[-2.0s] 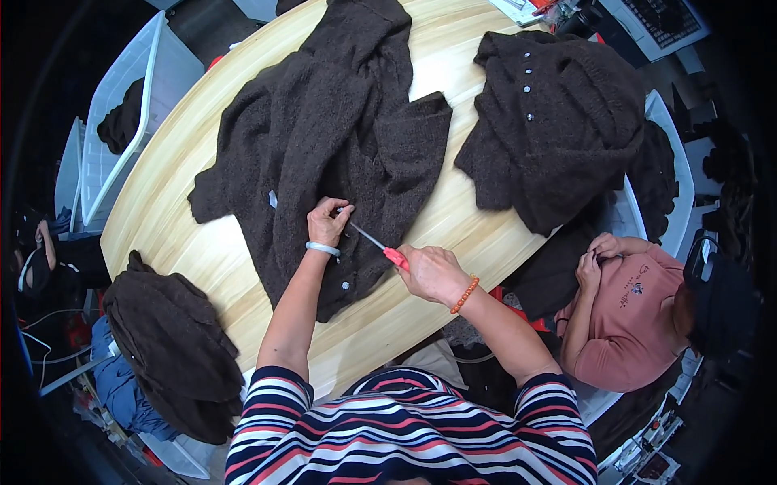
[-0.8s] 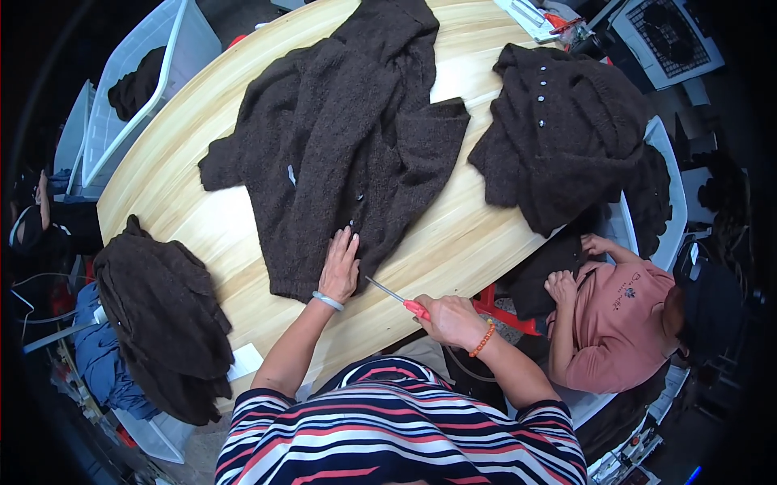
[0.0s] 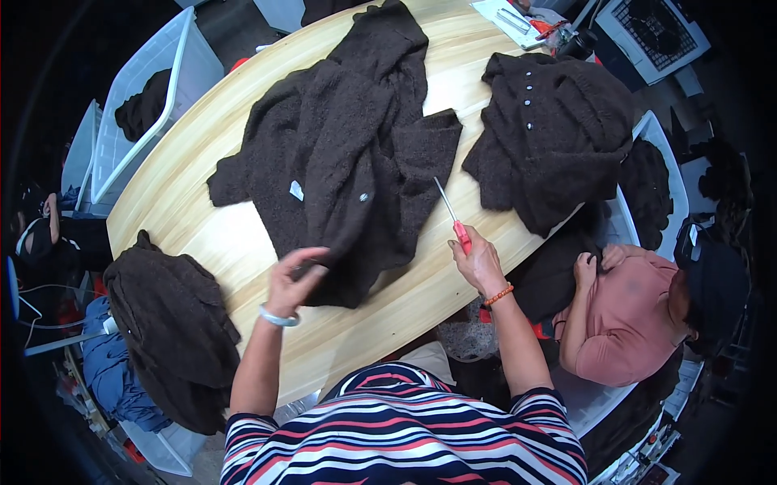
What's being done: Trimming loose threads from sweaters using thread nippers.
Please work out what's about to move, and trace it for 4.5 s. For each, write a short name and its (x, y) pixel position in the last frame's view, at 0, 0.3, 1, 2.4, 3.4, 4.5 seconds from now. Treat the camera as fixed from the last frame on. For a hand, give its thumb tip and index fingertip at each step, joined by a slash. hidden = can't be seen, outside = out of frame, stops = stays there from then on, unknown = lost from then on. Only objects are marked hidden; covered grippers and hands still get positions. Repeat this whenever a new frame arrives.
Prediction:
red-handled thread nippers: (456, 223) (452, 231) (387, 274) (345, 266) (347, 239) (348, 215)
dark brown buttoned sweater: (340, 176) (326, 190) (330, 193) (314, 194) (316, 192) (315, 184)
left hand: (311, 265)/(311, 246) (181, 277)/(178, 275) (321, 262)/(317, 257) (325, 264)/(311, 243) (335, 241)/(326, 218) (334, 242)/(327, 222)
right hand: (452, 241)/(458, 229) (448, 248)/(453, 234) (400, 288)/(395, 270) (362, 278)/(360, 265) (360, 251)/(364, 243) (358, 234)/(364, 225)

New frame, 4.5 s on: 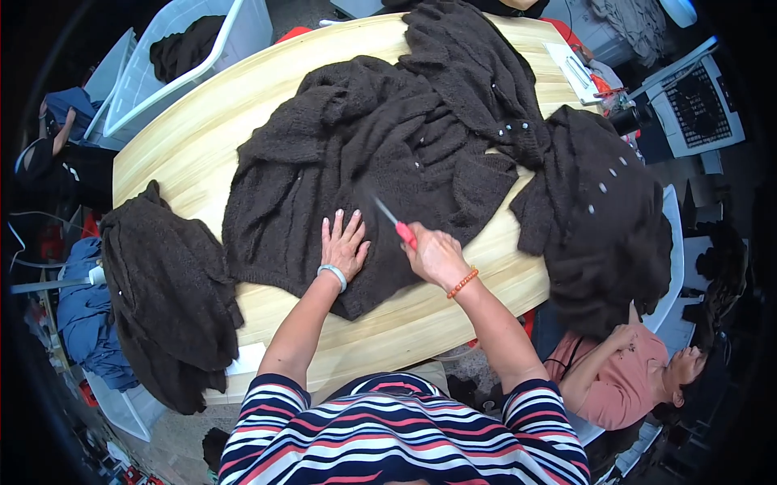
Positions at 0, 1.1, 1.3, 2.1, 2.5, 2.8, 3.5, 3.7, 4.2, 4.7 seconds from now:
red-handled thread nippers: (398, 226) (425, 307) (395, 317) (511, 294) (561, 279) (593, 269) (536, 267) (518, 266) (508, 279) (482, 297)
dark brown buttoned sweater: (364, 182) (349, 199) (343, 198) (471, 273) (674, 193) (601, 201) (603, 189) stops
dark brown buttoned sweater: (476, 75) (476, 75) (476, 75) (476, 75) (476, 75) (476, 75) (451, 110) (425, 153) (431, 175) (420, 175)
left hand: (366, 244)/(364, 223) (329, 289)/(291, 262) (276, 279)/(244, 256) (405, 403)/(439, 393) (647, 247)/(669, 226) (566, 209)/(575, 190) (393, 214)/(414, 187) (357, 262)/(378, 235) (472, 268)/(472, 227) (440, 220)/(441, 218)
right hand: (405, 248)/(411, 240) (430, 325)/(430, 309) (407, 331)/(408, 316) (629, 274)/(640, 253) (686, 230)/(707, 220) (584, 272)/(591, 259) (529, 288)/(543, 262) (514, 285)/(525, 262) (503, 298)/(513, 276) (491, 313)/(490, 295)

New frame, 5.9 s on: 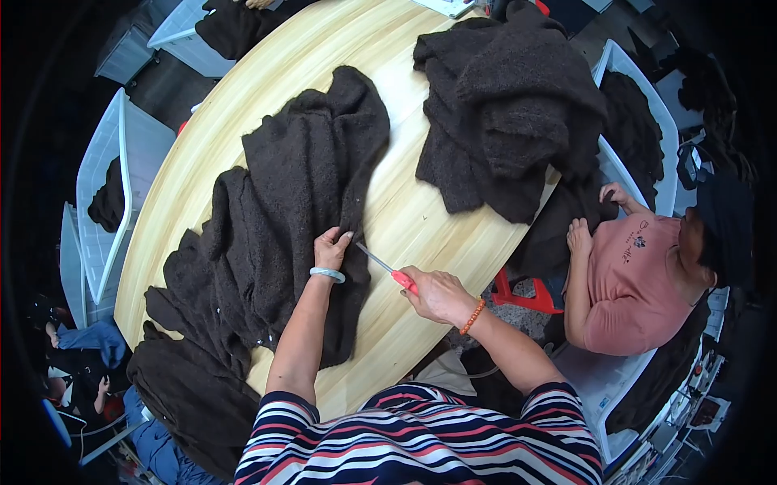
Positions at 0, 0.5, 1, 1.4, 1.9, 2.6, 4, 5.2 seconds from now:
red-handled thread nippers: (393, 273) (406, 244) (396, 248) (397, 263) (374, 302) (329, 348) (335, 349) (336, 349)
dark brown buttoned sweater: (297, 206) (306, 200) (302, 204) (301, 213) (285, 253) (274, 267) (300, 240) (300, 240)
left hand: (351, 233)/(351, 228) (361, 202)/(354, 201) (356, 209)/(358, 203) (355, 213)/(356, 208) (328, 355)/(309, 351) (299, 353)/(288, 349) (293, 314)/(278, 302) (300, 313)/(293, 298)
right hand: (408, 292)/(407, 273) (414, 265)/(414, 246) (407, 266)/(410, 255) (407, 284)/(410, 269) (384, 322)/(376, 298) (347, 363)/(334, 344) (349, 360)/(340, 342) (346, 361)/(348, 347)

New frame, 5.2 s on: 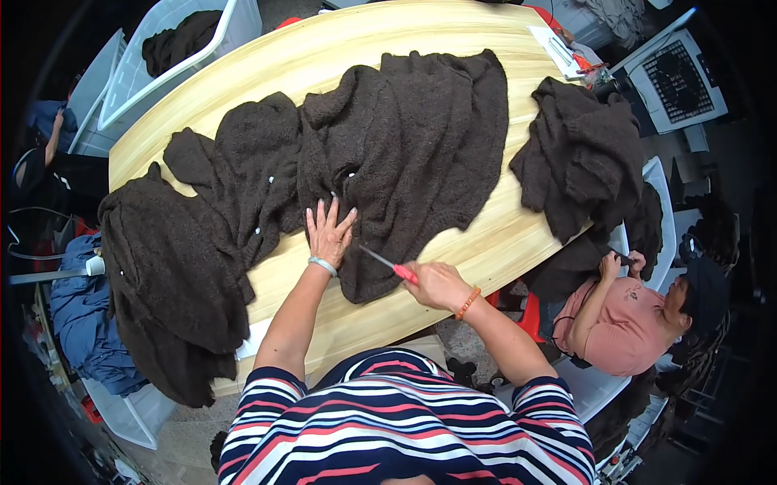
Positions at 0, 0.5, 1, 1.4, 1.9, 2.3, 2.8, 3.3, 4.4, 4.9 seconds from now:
red-handled thread nippers: (396, 268) (411, 291) (402, 273) (389, 262) (398, 270) (411, 280) hidden hidden (468, 214) (389, 259)
dark brown buttoned sweater: (403, 158) (403, 158) (401, 157) (402, 156) (401, 158) (405, 159) (452, 169) (593, 117) (578, 148) (578, 148)
dark brown buttoned sweater: (243, 164) (243, 164) (243, 164) (243, 164) (243, 164) (243, 164) (243, 164) (243, 164) (346, 202) (344, 188)
left hand: (349, 229)/(355, 209) (371, 271)/(368, 247) (349, 222)/(345, 215) (348, 222)/(345, 221) (348, 228)/(347, 225) (364, 244)/(345, 227) (442, 338)/(461, 311) (534, 222)/(556, 198) (420, 254)/(422, 230) (350, 235)/(351, 212)
right hand: (405, 282)/(407, 271) (423, 306)/(424, 292) (416, 291)/(415, 273) (403, 277)/(406, 265) (411, 287)/(413, 274) (424, 297)/(424, 284) (441, 293)/(442, 282) (611, 135)/(622, 113) (476, 238)/(478, 208) (401, 270)/(402, 254)

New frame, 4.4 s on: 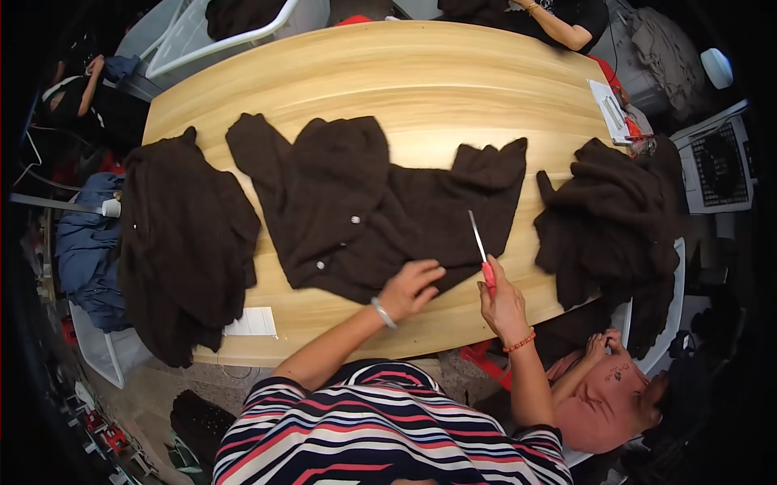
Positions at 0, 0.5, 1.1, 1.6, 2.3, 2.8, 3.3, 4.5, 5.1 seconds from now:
red-handled thread nippers: (484, 261) (397, 284) (396, 282) (381, 307) (386, 278) (381, 264) (400, 297) (375, 249) (400, 290)
dark brown buttoned sweater: (370, 218) (373, 201) stops
left hand: (427, 286)/(436, 264) (366, 248)/(374, 227) (366, 245)/(370, 220) (347, 262)/(353, 245) (353, 241)/(355, 223) (353, 248)/(358, 227) (343, 230)/(343, 211) (343, 203)/(341, 190) (316, 235)/(320, 229)
right hand: (486, 286)/(496, 257) (405, 298)/(411, 282) (403, 301)/(405, 283) (391, 323)/(393, 304) (392, 298)/(397, 281) (387, 285)/(393, 272) (403, 315)/(406, 297) (380, 269)/(387, 257) (407, 310)/(410, 295)

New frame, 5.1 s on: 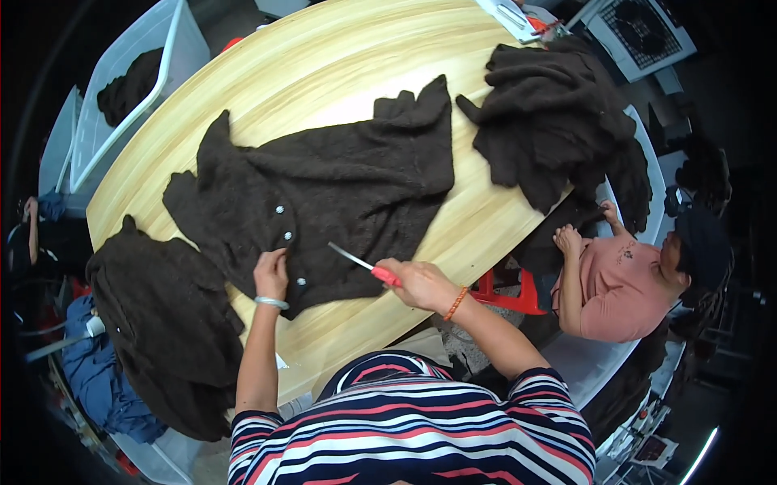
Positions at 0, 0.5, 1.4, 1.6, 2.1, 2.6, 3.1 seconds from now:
red-handled thread nippers: (373, 269) (472, 212) (414, 127) (371, 141) (385, 229) (413, 210) (360, 273)
dark brown buttoned sweater: (310, 200) (322, 201) (306, 202) (290, 214) (288, 212) (301, 214) (298, 210)
left hand: (276, 257)/(277, 249) (383, 278)/(400, 254) (345, 270)/(349, 256) (314, 279)/(306, 274) (366, 293)/(350, 273) (336, 305)/(329, 304) (355, 270)/(343, 244)
right hand: (388, 285)/(384, 269) (471, 230)/(474, 215) (418, 150)/(418, 134) (382, 165)/(381, 147) (399, 246)/(391, 225) (423, 227)/(418, 210) (380, 283)/(368, 262)

